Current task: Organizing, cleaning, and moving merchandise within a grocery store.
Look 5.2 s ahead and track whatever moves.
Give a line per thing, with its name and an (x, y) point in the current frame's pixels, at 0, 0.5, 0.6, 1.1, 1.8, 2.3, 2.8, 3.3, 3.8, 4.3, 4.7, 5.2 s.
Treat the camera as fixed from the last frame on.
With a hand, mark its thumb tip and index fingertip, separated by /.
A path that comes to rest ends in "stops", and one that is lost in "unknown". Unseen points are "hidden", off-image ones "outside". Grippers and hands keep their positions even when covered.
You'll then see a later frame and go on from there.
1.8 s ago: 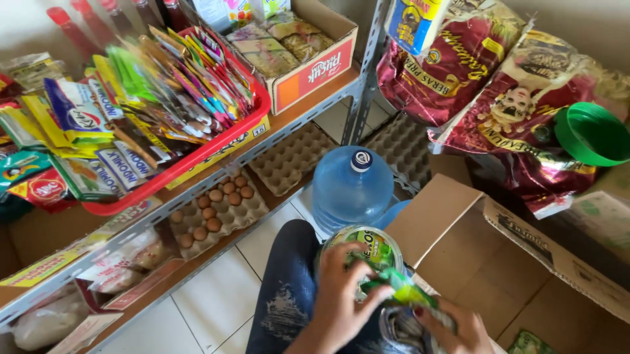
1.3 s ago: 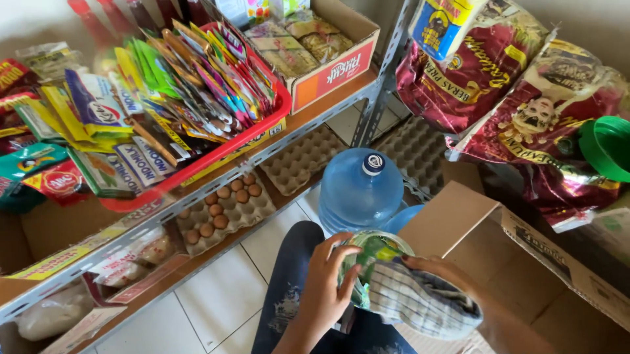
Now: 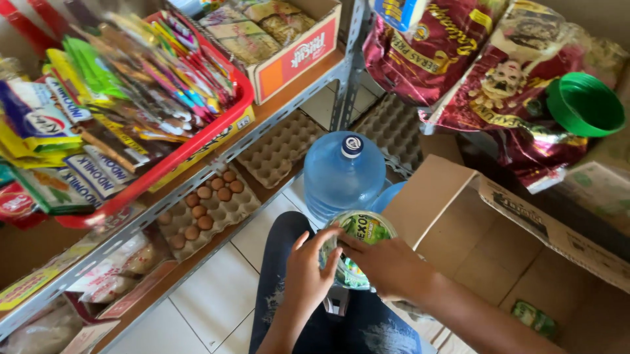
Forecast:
clear plastic Hexos candy jar: (358, 250) (368, 233) (368, 233) (368, 233) (368, 233) (368, 233) (368, 233) (368, 233) (368, 233) (368, 233) (368, 233) (356, 248)
checkered cleaning cloth: (411, 303) (516, 303) (540, 301) (533, 268) (498, 290) (447, 257) (444, 251) (425, 276) (384, 285) (408, 303) (444, 288) (401, 274)
green Hexos candy packet: (533, 318) (533, 318) (533, 318) (520, 281) (479, 268) (400, 257) (394, 249) (399, 249) (402, 255) (365, 252) (396, 245) (339, 238)
left hand: (340, 249)/(338, 230) (355, 248)/(360, 233) (367, 251)/(373, 239) (382, 248)/(389, 237) (426, 290)/(431, 265) (380, 265)/(389, 256) (365, 257)/(381, 253) (353, 248)/(371, 233) (369, 261)/(391, 221) (314, 242)/(350, 201) (336, 235)/(345, 195) (343, 246)/(344, 215)
right hand: (384, 279)/(345, 251) (518, 311)/(542, 292) (539, 294)/(552, 287) (508, 292)/(501, 270) (466, 290)/(472, 277) (410, 282)/(425, 238) (410, 274)/(419, 232) (413, 270)/(418, 246) (376, 298)/(371, 282) (394, 305)/(389, 278) (408, 257)/(409, 244) (375, 250)/(374, 245)

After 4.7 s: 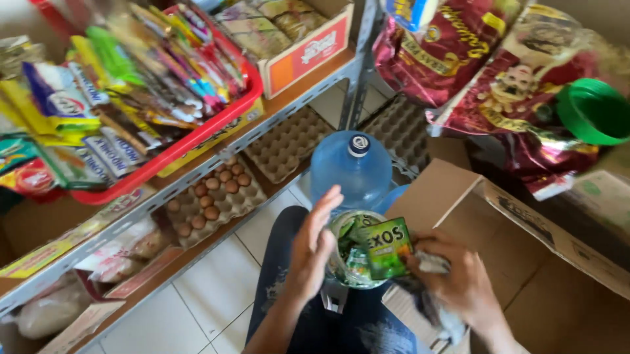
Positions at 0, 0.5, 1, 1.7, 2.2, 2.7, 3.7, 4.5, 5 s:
green jar lid: (596, 111) (596, 111) (596, 111) (596, 111) (596, 111) (481, 174) (377, 266) (386, 259) (386, 255)
checkered cleaning cloth: (433, 295) (395, 280) (381, 304) (467, 287) (492, 259) stops
green Hexos candy packet: (387, 248) (354, 243) hidden hidden hidden hidden hidden hidden hidden
left hand: (333, 237)/(344, 200) (340, 250)/(343, 220) (340, 259)/(345, 228) (321, 242)/(322, 216) (328, 253)/(323, 221) (350, 279)/(328, 214) (355, 306)/(339, 225) (359, 301)/(341, 227) (356, 299)/(339, 223)
right hand: (403, 265)/(405, 252) (371, 257)/(370, 251) (353, 268)/(360, 264) (448, 259)/(468, 250) (524, 186)/(542, 184) (566, 182)/(561, 175) (373, 308)/(343, 254) (403, 255)/(388, 217) (391, 267)/(367, 222)

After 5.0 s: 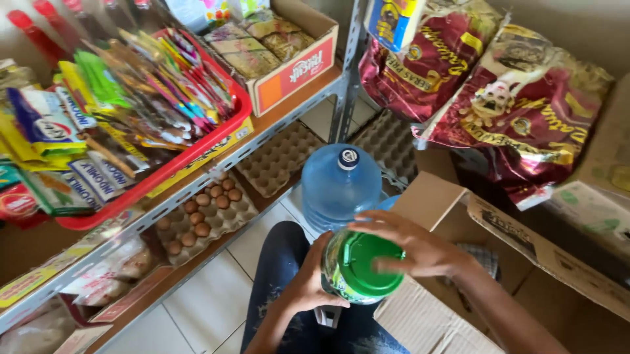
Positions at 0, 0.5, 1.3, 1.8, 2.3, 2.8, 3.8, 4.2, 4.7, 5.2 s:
clear plastic Hexos candy jar: (351, 267) (352, 264) (347, 260) (346, 256) (347, 260) (345, 261) (347, 259) (347, 262) (355, 261) (352, 265)
green jar lid: (372, 263) (372, 258) (369, 250) (367, 243) (370, 251) (366, 254) (365, 252) (365, 259) (370, 258) (366, 265)
checkered cleaning cloth: (477, 264) (477, 264) (477, 264) (477, 264) (477, 264) (477, 264) (477, 264) (482, 260) (464, 271) (417, 260)
left hand: (349, 308)/(329, 232) (348, 305)/(329, 231) (349, 296)/(331, 226) (352, 294)/(329, 226) (351, 297)/(330, 227) (349, 300)/(328, 229) (347, 299)/(329, 229) (346, 305)/(323, 230) (355, 300)/(333, 230) (362, 253)/(361, 225)
right hand: (380, 274)/(354, 231) (386, 299)/(355, 250) (382, 290)/(343, 236) (359, 283)/(342, 223) (382, 291)/(344, 225) (382, 292)/(351, 218) (365, 294)/(344, 235) (444, 239)/(446, 229) (459, 276)/(474, 254) (398, 279)/(399, 252)

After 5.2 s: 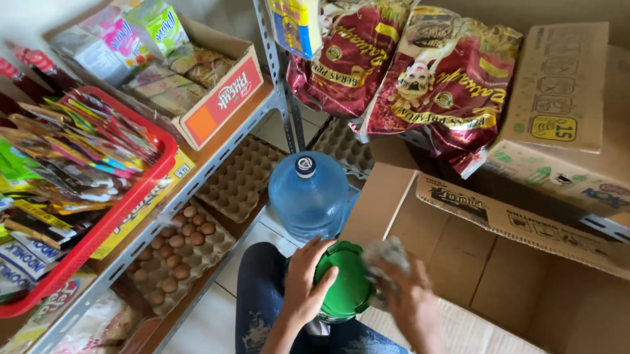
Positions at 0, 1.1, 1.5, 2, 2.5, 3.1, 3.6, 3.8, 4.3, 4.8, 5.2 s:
clear plastic Hexos candy jar: (330, 283) (326, 294) (325, 290) (323, 291) (325, 291) (330, 293) (330, 290) (331, 291) (331, 296) (325, 300) (276, 304)
green jar lid: (344, 279) (333, 294) (340, 292) (337, 296) (342, 295) (346, 298) (346, 297) (344, 296) (347, 303) (333, 305) (270, 300)
checkered cleaning cloth: (386, 265) (355, 288) (367, 259) (350, 297) (355, 284) (378, 303) (400, 315) (425, 295) (354, 269) (379, 325) (346, 327)
left hand: (337, 269)/(331, 241) (318, 275)/(316, 260) (349, 318)/(314, 261) (356, 350)/(314, 265) (359, 348)/(317, 266) (354, 351)/(322, 264) (355, 346)/(326, 261) (351, 346)/(323, 262) (351, 351)/(323, 265) (333, 348)/(305, 270) (292, 349)/(221, 268)
right hand: (380, 284)/(374, 258) (356, 294)/(375, 254) (372, 273)/(371, 242) (361, 319)/(332, 306) (344, 318)/(325, 292) (360, 345)/(338, 319) (377, 342)/(359, 323) (406, 317)/(384, 293) (368, 285)/(343, 262) (388, 334)/(374, 307) (343, 342)/(334, 325)

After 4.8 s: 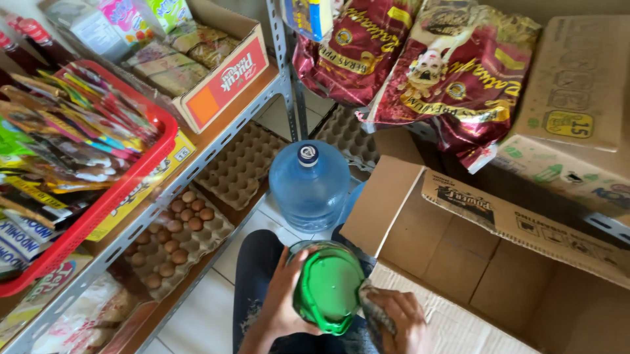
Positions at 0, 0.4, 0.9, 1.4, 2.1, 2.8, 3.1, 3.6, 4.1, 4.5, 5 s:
clear plastic Hexos candy jar: (323, 283) (275, 285) (246, 284) (271, 281) (256, 276) (254, 283) (252, 281) (256, 279) (231, 255) (247, 273) (239, 252)
green jar lid: (331, 288) (269, 280) (238, 280) (266, 273) (250, 270) (249, 274) (252, 269) (253, 263) (190, 230) (221, 264) (217, 235)
checkered cleaning cloth: (376, 310) (348, 308) (456, 268) (517, 234) (496, 259) (293, 245) (298, 288) (266, 305) (272, 283) (298, 236) (290, 248)
open brown cardboard box: (487, 261) (487, 261) (467, 249) (488, 244) (479, 241) stops
left hand: (329, 330)/(304, 253) (289, 329)/(220, 246) (267, 323)/(182, 263) (288, 318)/(209, 250) (272, 320)/(185, 252) (250, 309)/(207, 238) (250, 310)/(211, 236) (258, 311)/(217, 241) (186, 257)/(161, 234) (220, 304)/(187, 241) (222, 275)/(191, 242)
right hand: (384, 319)/(371, 292) (340, 325)/(331, 307) (449, 268)/(484, 249) (525, 234)/(533, 217) (486, 246)/(525, 196) (290, 237)/(285, 216) (315, 289)/(285, 269) (273, 306)/(268, 290) (276, 288)/(281, 263) (298, 234)/(299, 218) (282, 265)/(304, 227)

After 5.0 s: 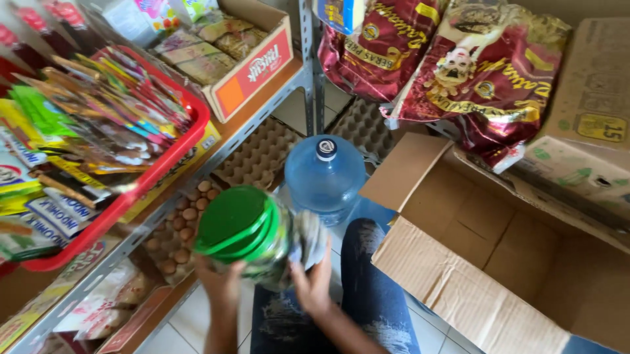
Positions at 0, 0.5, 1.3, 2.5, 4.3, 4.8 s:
clear plastic Hexos candy jar: (258, 241) (275, 242) (243, 219) (294, 310) hidden hidden
green jar lid: (237, 224) (263, 212) (146, 210) (283, 303) hidden hidden
checkered cleaning cloth: (307, 239) (324, 210) (340, 220) (389, 255) hidden hidden
left hand: (243, 261)/(213, 230) (282, 251)/(229, 196) (179, 266)/(129, 219) outside/(222, 327) unknown
right hand: (298, 255)/(320, 220) (319, 227)/(327, 204) (341, 213)/(333, 200) (374, 277)/(384, 244) unknown

